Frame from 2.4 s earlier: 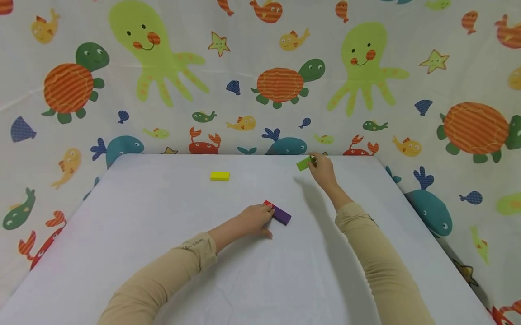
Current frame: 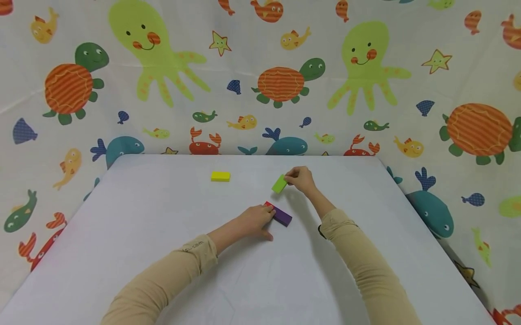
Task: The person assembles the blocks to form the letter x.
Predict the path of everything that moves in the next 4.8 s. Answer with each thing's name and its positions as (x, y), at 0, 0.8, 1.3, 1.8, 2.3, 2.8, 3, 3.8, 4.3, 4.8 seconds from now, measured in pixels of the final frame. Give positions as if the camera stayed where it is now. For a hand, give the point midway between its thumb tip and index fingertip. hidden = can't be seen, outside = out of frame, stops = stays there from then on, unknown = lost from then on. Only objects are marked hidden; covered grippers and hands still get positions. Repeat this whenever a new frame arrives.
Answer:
lime green block: (280, 184) (276, 194) (275, 196) stops
right hand: (281, 177) (276, 187) (277, 190) (276, 192) stops

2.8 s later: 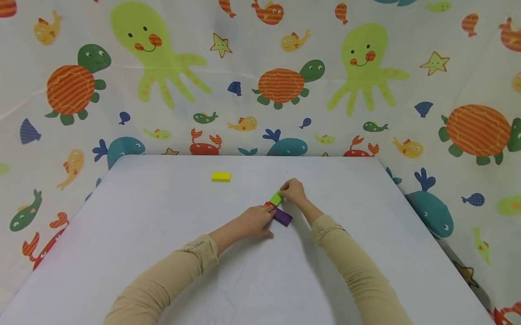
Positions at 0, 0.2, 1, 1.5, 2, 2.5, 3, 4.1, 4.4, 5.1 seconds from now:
left hand: (269, 225) (270, 225) (270, 226) (269, 225) (270, 224) (271, 223) (270, 220) (264, 190) (258, 186) (245, 185)

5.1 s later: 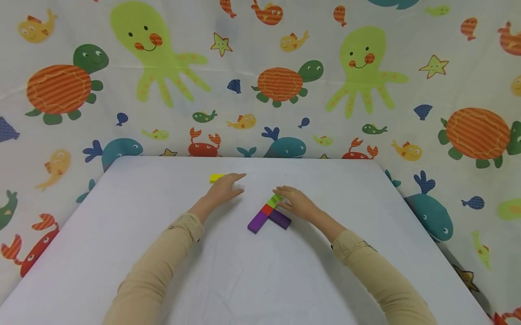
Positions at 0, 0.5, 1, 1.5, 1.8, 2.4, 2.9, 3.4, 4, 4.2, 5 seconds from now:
yellow block: (217, 178) (217, 178) (217, 178) (217, 178) (217, 178) (224, 178) (223, 179) (222, 181) (218, 184) (219, 184) (232, 188)
left hand: (239, 183) (231, 184) (223, 180) (218, 176) (220, 177) (219, 177) (217, 178) (215, 180) (212, 183) (213, 184) (226, 188)
right hand: (270, 198) (267, 207) (266, 211) stops

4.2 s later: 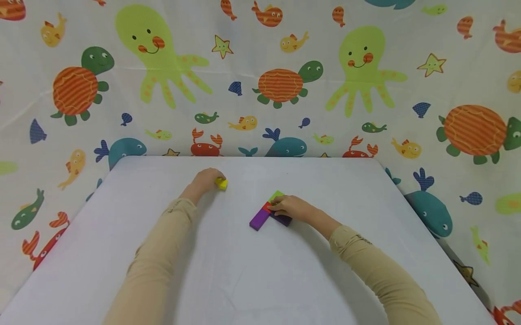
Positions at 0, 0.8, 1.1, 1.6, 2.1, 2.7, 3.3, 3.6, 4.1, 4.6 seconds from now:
yellow block: (221, 183) (235, 187) (240, 189) (245, 195) (251, 196) (256, 198) (261, 202) stops
left hand: (215, 184) (229, 188) (235, 189) (241, 196) (246, 196) (250, 199) (253, 202) stops

